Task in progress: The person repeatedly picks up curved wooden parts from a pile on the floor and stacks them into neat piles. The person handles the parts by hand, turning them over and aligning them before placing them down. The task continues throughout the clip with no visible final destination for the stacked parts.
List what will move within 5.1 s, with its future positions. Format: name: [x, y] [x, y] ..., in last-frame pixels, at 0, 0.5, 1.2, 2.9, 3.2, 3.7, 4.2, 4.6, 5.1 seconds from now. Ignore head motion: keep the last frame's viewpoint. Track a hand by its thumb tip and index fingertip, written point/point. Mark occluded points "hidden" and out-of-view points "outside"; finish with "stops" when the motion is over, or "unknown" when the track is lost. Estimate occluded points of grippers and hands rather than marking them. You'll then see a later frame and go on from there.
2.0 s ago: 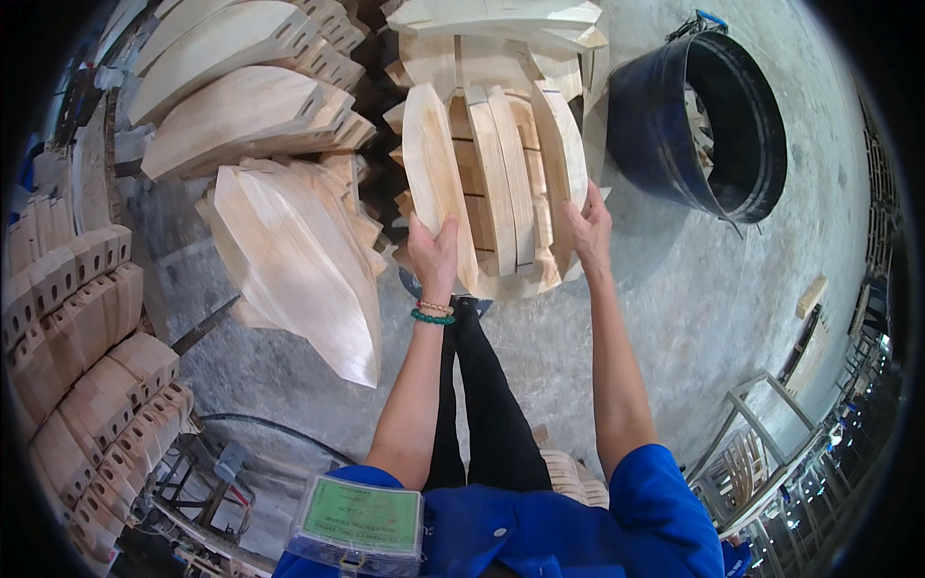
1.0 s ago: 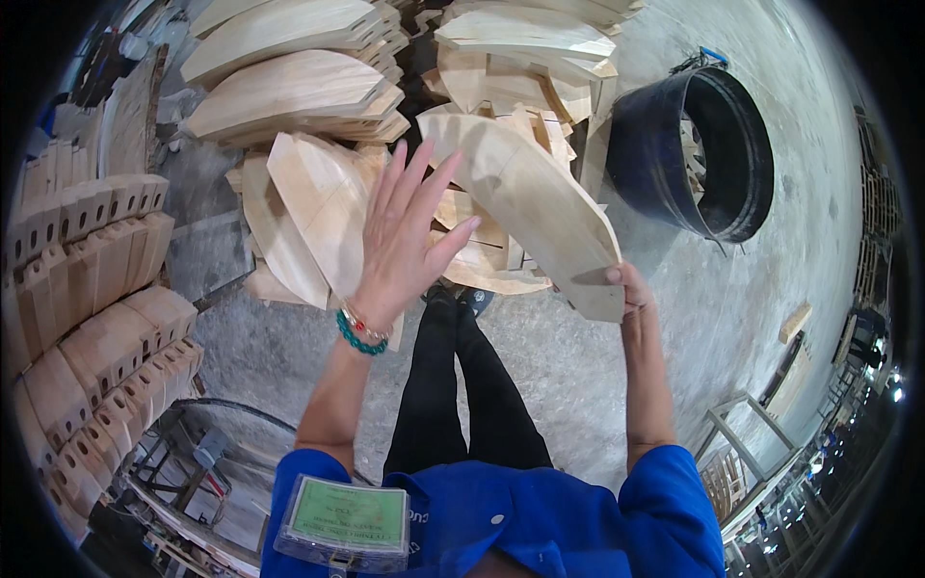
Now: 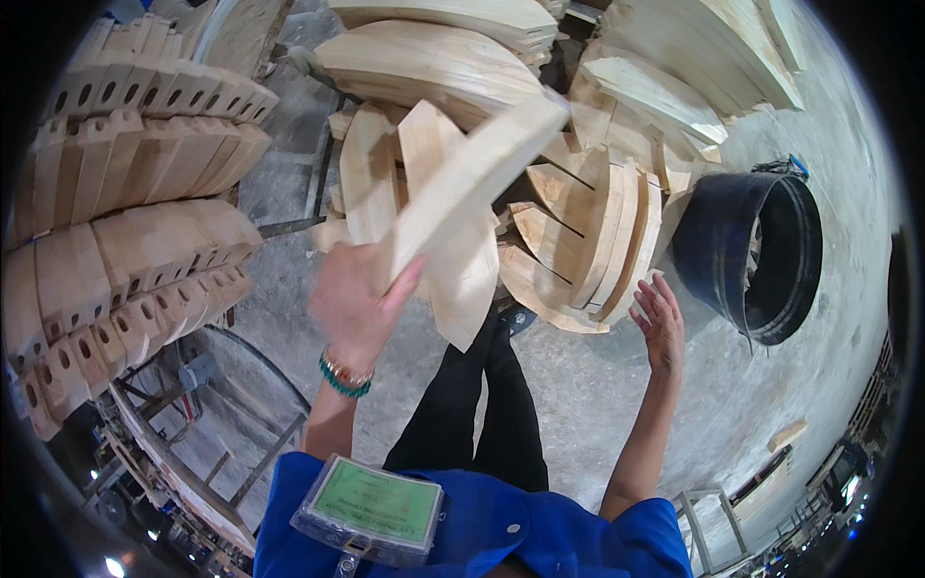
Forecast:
curved wooden part: [462, 188] [348, 203] [369, 181] stops
curved wooden part: [598, 234] [598, 234] [612, 224] [598, 183] [592, 234] [446, 218] [438, 225] stops
curved wooden part: [620, 238] [620, 238] [620, 238] hidden hidden [621, 224] [595, 177] [593, 220] [446, 194]
left hand: [419, 263]/[377, 252] [317, 228]/[324, 237] [354, 232]/[334, 211] [390, 241]/[379, 218] [377, 243]/[376, 217] [458, 225]/[394, 185] [445, 226]/[383, 190] [459, 215]/[406, 157] [339, 233]/[345, 214]
right hand: [660, 293]/[655, 277] [652, 303]/[652, 291] [586, 267]/[619, 248] [595, 218]/[614, 179] [621, 275]/[633, 246] [609, 256]/[637, 244] [598, 216]/[625, 187] [619, 250]/[621, 219] [743, 257]/[762, 219]

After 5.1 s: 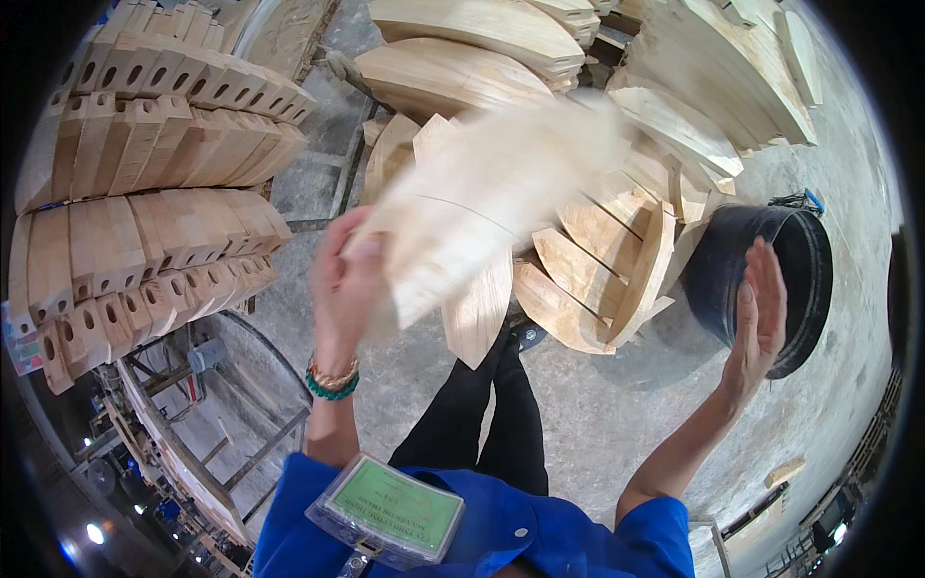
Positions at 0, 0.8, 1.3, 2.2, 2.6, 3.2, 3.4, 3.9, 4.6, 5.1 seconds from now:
curved wooden part: [477, 210] [388, 214] stops
curved wooden part: [643, 275] [642, 258] [632, 275] [450, 242] [457, 238] [452, 250] stops
curved wooden part: hidden hidden hidden [684, 133] [684, 133] [684, 133] [672, 126] [673, 136] [648, 148] [633, 150]
left hand: [376, 236]/[381, 219] [359, 227]/[338, 209] [359, 254]/[346, 229] [493, 227]/[413, 168] [509, 233]/[421, 172] [491, 186]/[449, 140] [471, 184]/[435, 140] [479, 187]/[448, 137] unknown
right hand: [745, 284]/[766, 249] [634, 284]/[659, 267] [636, 300]/[653, 272] [508, 280]/[526, 251] [483, 283]/[508, 239] [723, 206]/[709, 217] [731, 158]/[733, 181] [712, 180]/[704, 187] [660, 153]/[676, 123] [633, 186]/[663, 139]

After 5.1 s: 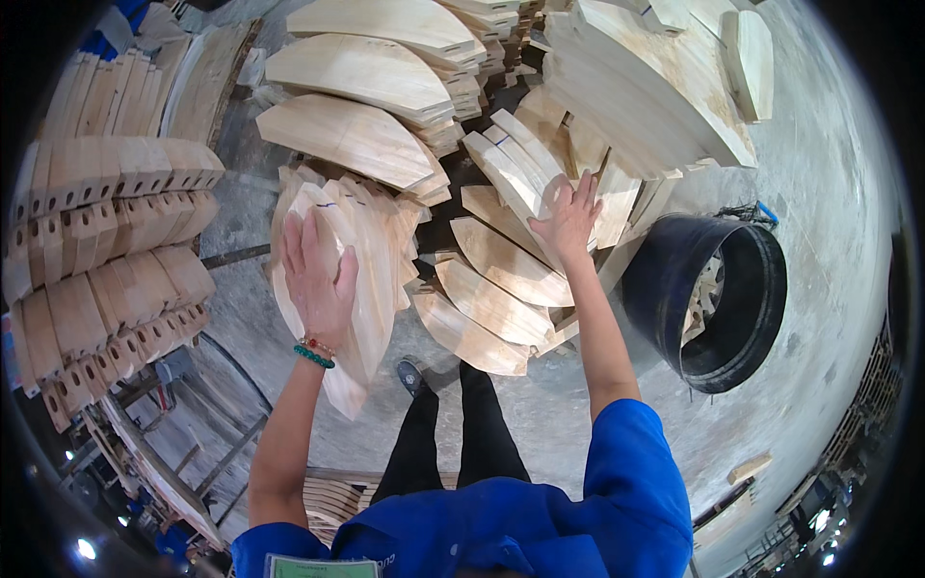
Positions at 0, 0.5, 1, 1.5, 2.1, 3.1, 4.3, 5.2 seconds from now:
curved wooden part: [532, 181] [546, 226] [557, 201] [564, 224] [547, 225] [546, 287] [275, 271] [295, 258]
curved wooden part: hidden hidden hidden hidden [524, 230] [468, 295] stops
curved wooden part: hidden hidden hidden hidden hidden [504, 274] [504, 274] [533, 258]
left hand: [345, 250]/[311, 210] [348, 248]/[311, 209] [347, 247]/[312, 206] [353, 245]/[316, 206] [351, 246]/[315, 210] [354, 241]/[310, 203] [261, 295]/[260, 283] [304, 278]/[262, 258]
right hand: [536, 214]/[567, 166] [553, 277]/[595, 215] [539, 239]/[577, 192] [558, 218]/[596, 174] [521, 250]/[552, 200] [570, 275]/[566, 259] [544, 317]/[558, 296] [564, 270]/[584, 253]

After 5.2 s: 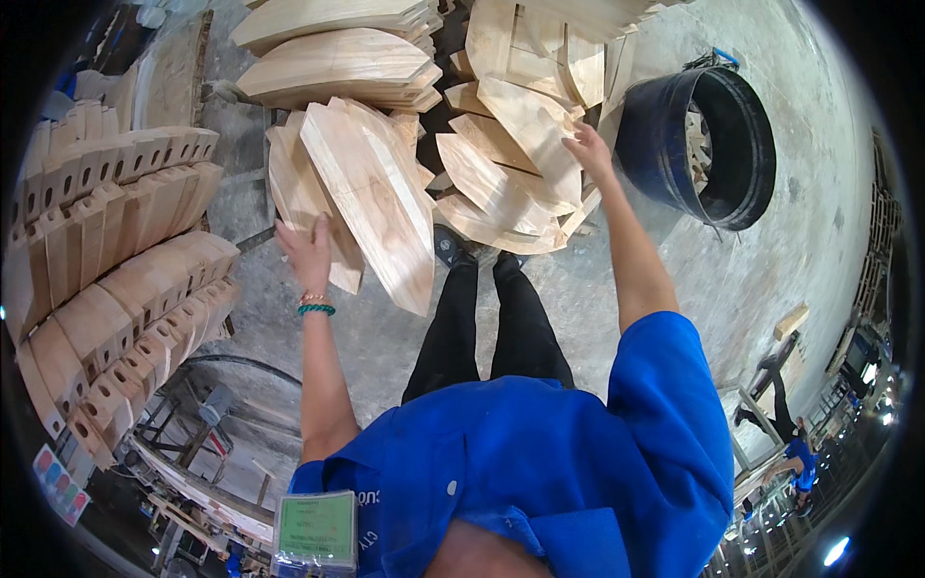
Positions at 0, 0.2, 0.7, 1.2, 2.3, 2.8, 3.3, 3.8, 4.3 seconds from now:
curved wooden part: [311, 205] [305, 197] [298, 196] [256, 243] hidden hidden hidden hidden hidden
curved wooden part: [488, 185] [479, 183] [498, 198] [501, 229] [317, 212] hidden hidden hidden hidden
stack of curved wooden parts: hidden hidden hidden hidden hidden [339, 199] [324, 205] [336, 238] hidden
left hand: [326, 217]/[277, 218] [343, 226]/[281, 221] [338, 226]/[274, 221] [494, 214]/[462, 122] [307, 236]/[305, 228] [314, 219]/[314, 204] [298, 230]/[314, 219] [306, 260]/[326, 252] unknown
right hand: [562, 135]/[573, 119] [496, 203]/[510, 164] [531, 177]/[493, 190] [562, 145]/[504, 177] [359, 301]/[361, 280] [349, 180]/[349, 190] [331, 175]/[348, 176] [328, 206]/[320, 215] unknown

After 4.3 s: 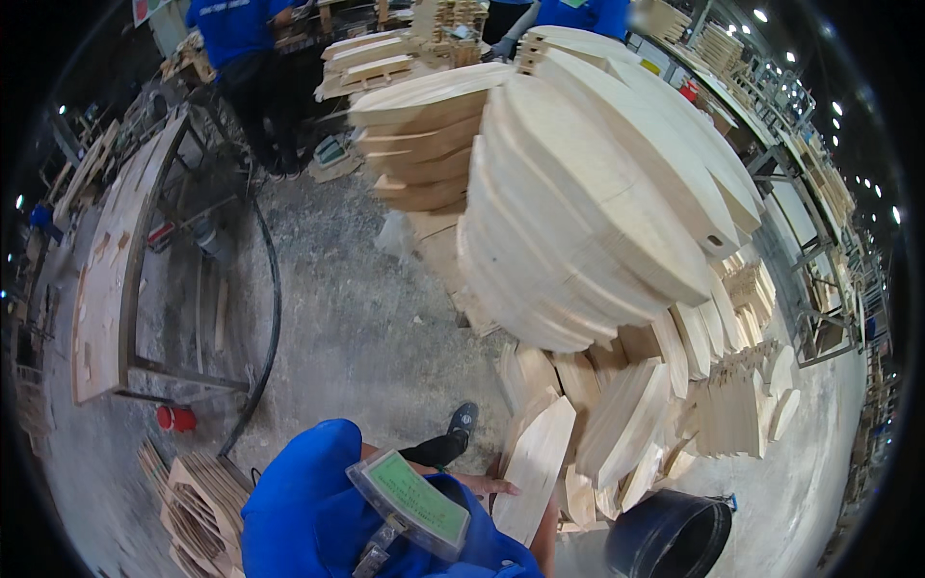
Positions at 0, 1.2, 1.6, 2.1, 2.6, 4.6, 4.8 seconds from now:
stack of curved wooden parts: hidden [259, 134] [324, 89] [371, 22] [367, 8] stops

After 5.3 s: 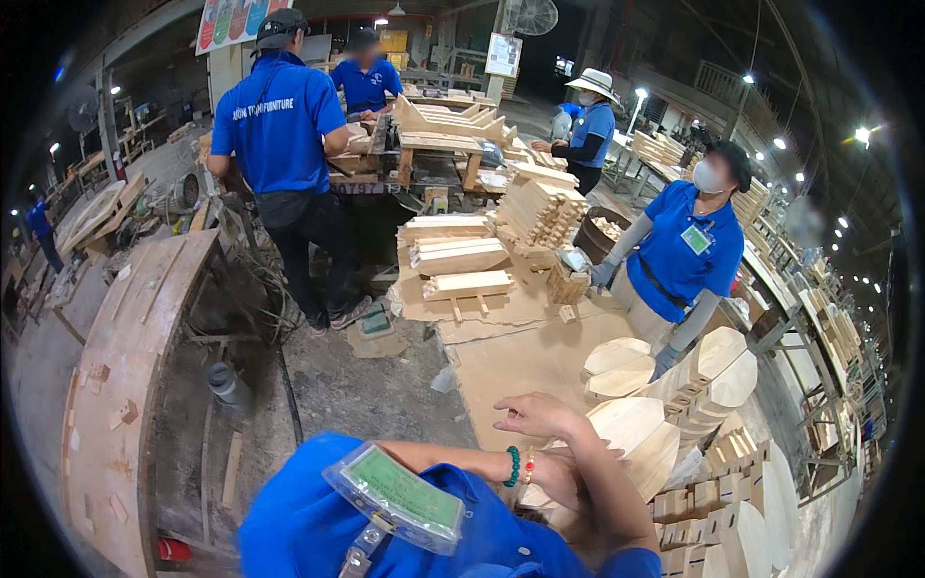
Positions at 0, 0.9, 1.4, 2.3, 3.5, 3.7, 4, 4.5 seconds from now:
left hand: [588, 508]/[628, 465] [581, 471]/[598, 422] [589, 455]/[598, 422] [640, 515]/[635, 497] [554, 498]/[528, 512] [537, 499]/[508, 499] [529, 470]/[506, 491] [486, 527]/[477, 516]
right hand: [497, 427]/[499, 408] [517, 414]/[512, 399] [524, 412]/[517, 400] [575, 474]/[577, 443] [583, 496]/[589, 474] [579, 494]/[585, 473] [576, 490]/[580, 471] [574, 474]/[568, 460]

